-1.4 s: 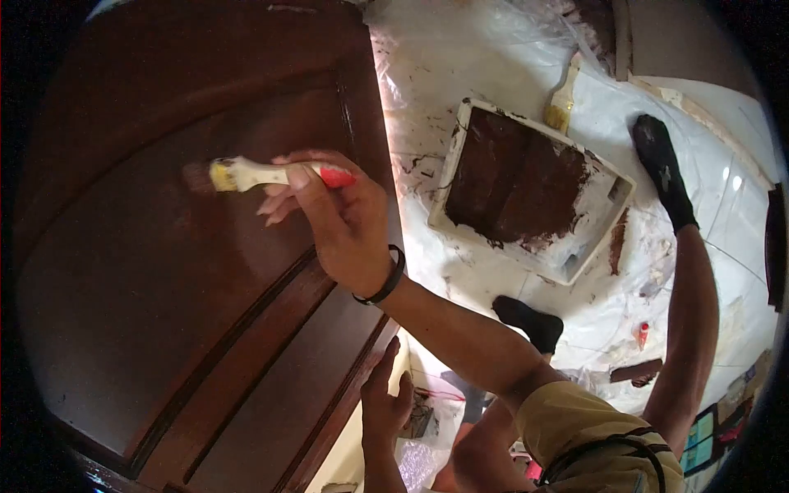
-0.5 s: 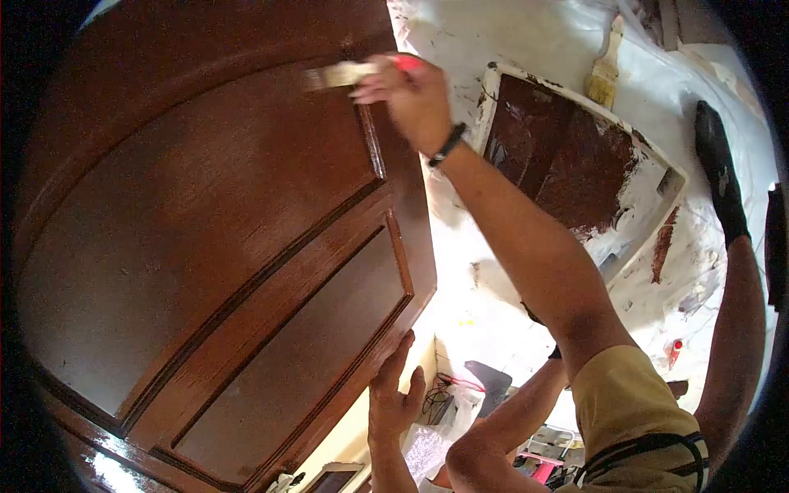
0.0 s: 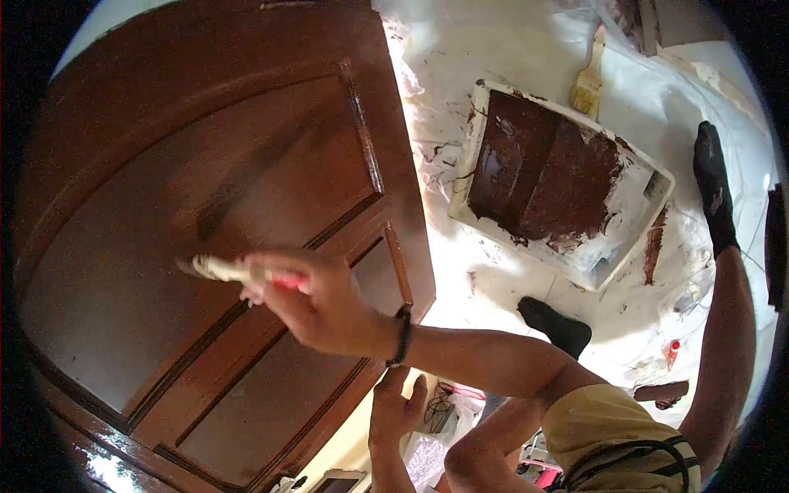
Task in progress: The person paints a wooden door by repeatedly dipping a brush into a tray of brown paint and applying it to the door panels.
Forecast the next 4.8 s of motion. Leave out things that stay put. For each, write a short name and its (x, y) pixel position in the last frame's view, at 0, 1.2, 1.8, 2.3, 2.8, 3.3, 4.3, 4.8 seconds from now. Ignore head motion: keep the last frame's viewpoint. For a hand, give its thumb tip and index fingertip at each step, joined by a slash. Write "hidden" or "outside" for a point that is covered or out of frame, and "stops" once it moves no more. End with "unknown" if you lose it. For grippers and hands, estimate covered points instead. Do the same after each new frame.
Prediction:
paintbrush with red-tipped cream handle: (240, 272) (114, 212) (165, 160) (380, 127) (511, 140) (498, 121) (162, 162) (54, 295)
left hand: (420, 379)/(413, 348) (381, 449)/(372, 414) (382, 456)/(375, 419) (400, 443)/(395, 404) (416, 438)/(408, 399) (405, 455)/(394, 416) outside/(335, 471) outside/(315, 483)
right hand: (260, 276)/(251, 263) (112, 222)/(123, 198) (165, 171)/(178, 156) (397, 125)/(387, 127) (518, 168)/(508, 151) (542, 106)/(520, 108) (156, 167)/(172, 157) (43, 298)/(57, 274)

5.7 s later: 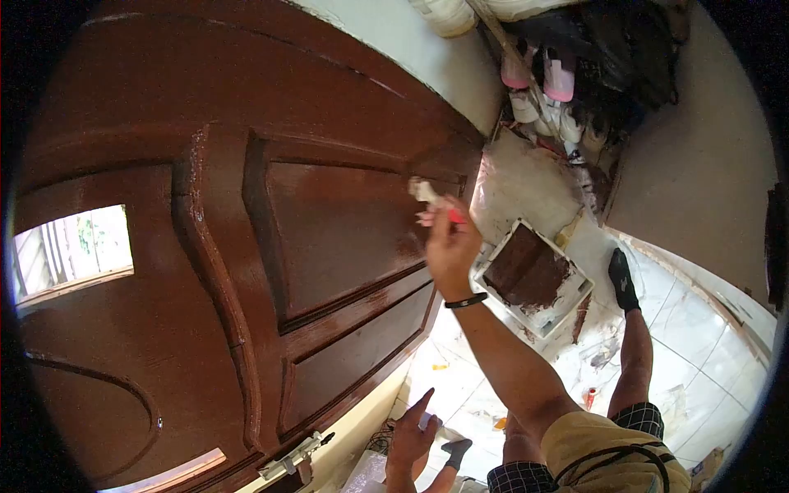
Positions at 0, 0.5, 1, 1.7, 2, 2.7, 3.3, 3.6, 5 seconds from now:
paintbrush with red-tipped cream handle: (433, 200) (404, 207) (339, 221) (350, 255) (456, 227) (514, 265) (525, 263) (543, 263) (430, 234)
left hand: (435, 418)/(430, 390) (430, 417)/(426, 389) (427, 418)/(422, 391) (431, 422)/(427, 396) (429, 422)/(425, 396) (502, 414)/(496, 396) (503, 404)/(500, 387) (499, 404)/(497, 386) (433, 389)/(422, 363)
right hand: (436, 207)/(434, 197) (426, 205)/(413, 203) (367, 234)/(356, 213) (379, 268)/(371, 247) (465, 225)/(458, 222) (515, 268)/(515, 261) (528, 272)/(527, 263) (555, 257)/(551, 261) (437, 249)/(434, 239)

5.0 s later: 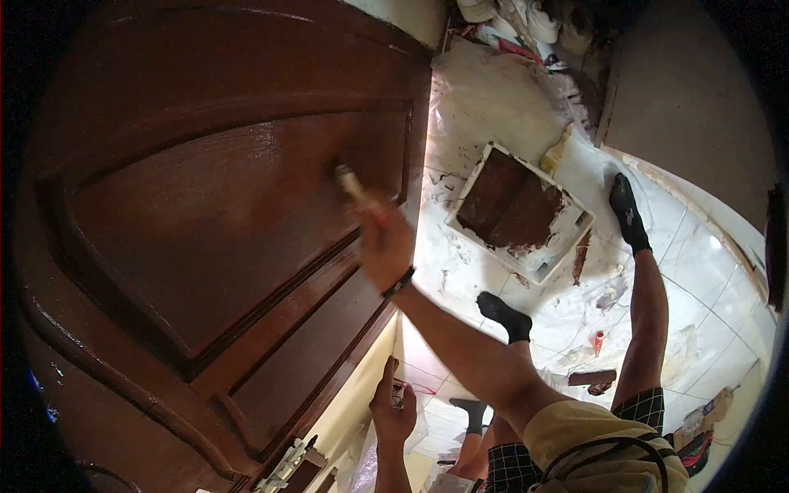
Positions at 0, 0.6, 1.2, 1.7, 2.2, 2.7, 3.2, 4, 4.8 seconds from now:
paintbrush with red-tipped cream handle: (356, 192) (352, 200) (368, 212) (119, 279) (87, 225) (238, 381) (266, 270) (379, 216) (356, 254)
left hand: (406, 387)/(387, 358) (412, 398)/(395, 372) (407, 419)/(389, 392) (398, 431)/(375, 405) (405, 433)/(384, 407) (407, 430)/(386, 404) (406, 434)/(386, 407) (376, 428)/(364, 404) (190, 455)/(158, 411)
right hand: (370, 211)/(364, 197) (370, 218)/(361, 212) (372, 216)/(361, 212) (163, 317)/(126, 287) (116, 250)/(87, 216) (266, 398)/(242, 375) (301, 267)/(284, 257) (384, 220)/(377, 213) (372, 263)/(363, 247)

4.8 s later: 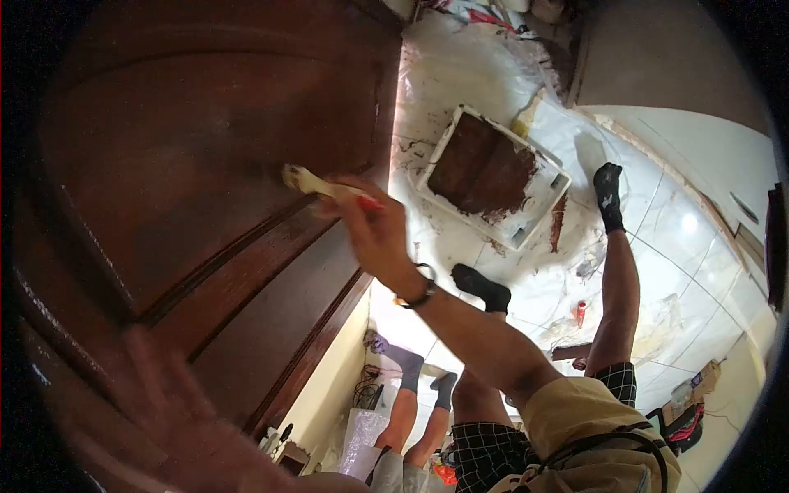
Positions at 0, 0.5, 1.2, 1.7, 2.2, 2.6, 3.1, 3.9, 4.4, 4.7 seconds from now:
paintbrush with red-tipped cream handle: (322, 187) (485, 148) (446, 156) (236, 230) (303, 171) (314, 186) (157, 272) (171, 210) (245, 175) (228, 243)
left hand: (112, 418)/(90, 367) (446, 353)/(429, 322) (379, 361)/(343, 328) (367, 384)/(334, 354) (370, 390)/(338, 359) (370, 389)/(338, 357) (378, 392)/(353, 363) (380, 389)/(351, 357) (390, 396)/(357, 363) (390, 401)/(358, 369)
right hand: (340, 195)/(330, 182) (485, 161)/(481, 150) (474, 164)/(461, 159) (276, 241)/(256, 226) (310, 195)/(312, 181) (338, 194)/(323, 189) (189, 299)/(174, 276) (198, 235)/(180, 201) (259, 205)/(251, 187) (254, 255)/(239, 235)

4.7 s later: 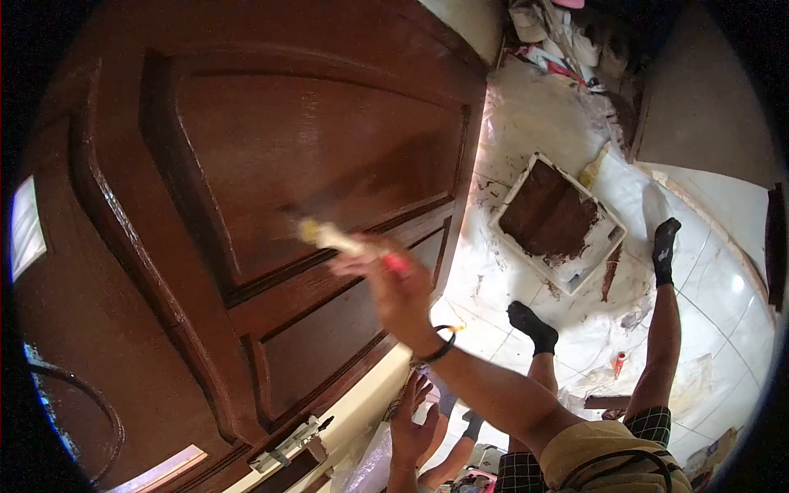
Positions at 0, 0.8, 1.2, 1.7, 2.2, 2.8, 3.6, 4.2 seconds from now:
paintbrush with red-tipped cream handle: (344, 243) (317, 269) (279, 286) (286, 318) (268, 312) (288, 299) (339, 283) (320, 294)
left hand: (436, 407)/(415, 374) (418, 420)/(394, 391) (418, 423)/(393, 394) (419, 423)/(392, 392) (416, 426)/(393, 396) (417, 423)/(392, 392) (416, 413)/(394, 380) (413, 413)/(396, 388)
right hand: (367, 256)/(353, 239) (334, 305)/(329, 281) (298, 333)/(285, 305) (315, 344)/(293, 333) (297, 337)/(291, 305) (306, 323)/(304, 292) (366, 301)/(357, 281) (333, 324)/(326, 301)

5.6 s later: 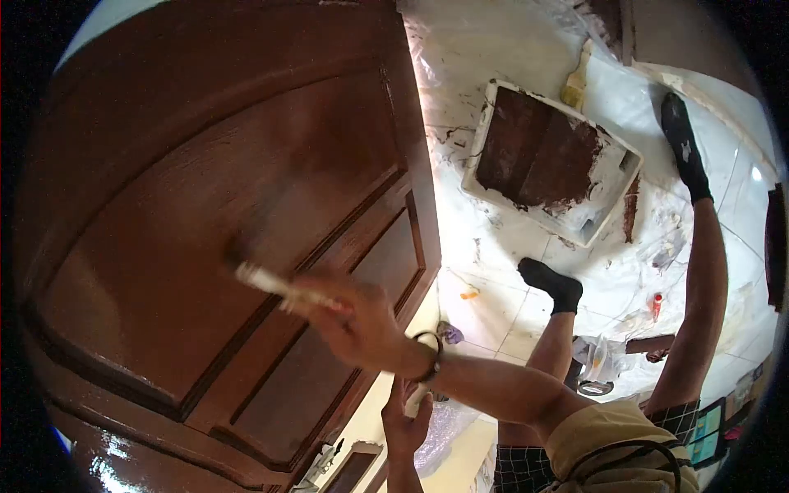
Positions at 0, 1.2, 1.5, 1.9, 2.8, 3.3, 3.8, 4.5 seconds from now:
paintbrush with red-tipped cream handle: (282, 288) (432, 166) (352, 241) (419, 168) (321, 247) (349, 178) (368, 129) (308, 163)
left hand: (428, 397)/(402, 363) (431, 369)/(405, 332) (429, 369)/(405, 333) (440, 364)/(412, 330) (444, 387)/(427, 354) (446, 377)/(429, 342) (443, 373)/(426, 336) (440, 381)/(421, 346)
right hand: (307, 298)/(298, 280) (443, 169)/(437, 167) (383, 249)/(371, 230) (424, 177)/(425, 166) (356, 251)/(344, 232) (360, 198)/(360, 179) (376, 143)/(374, 133) (342, 168)/(329, 148)

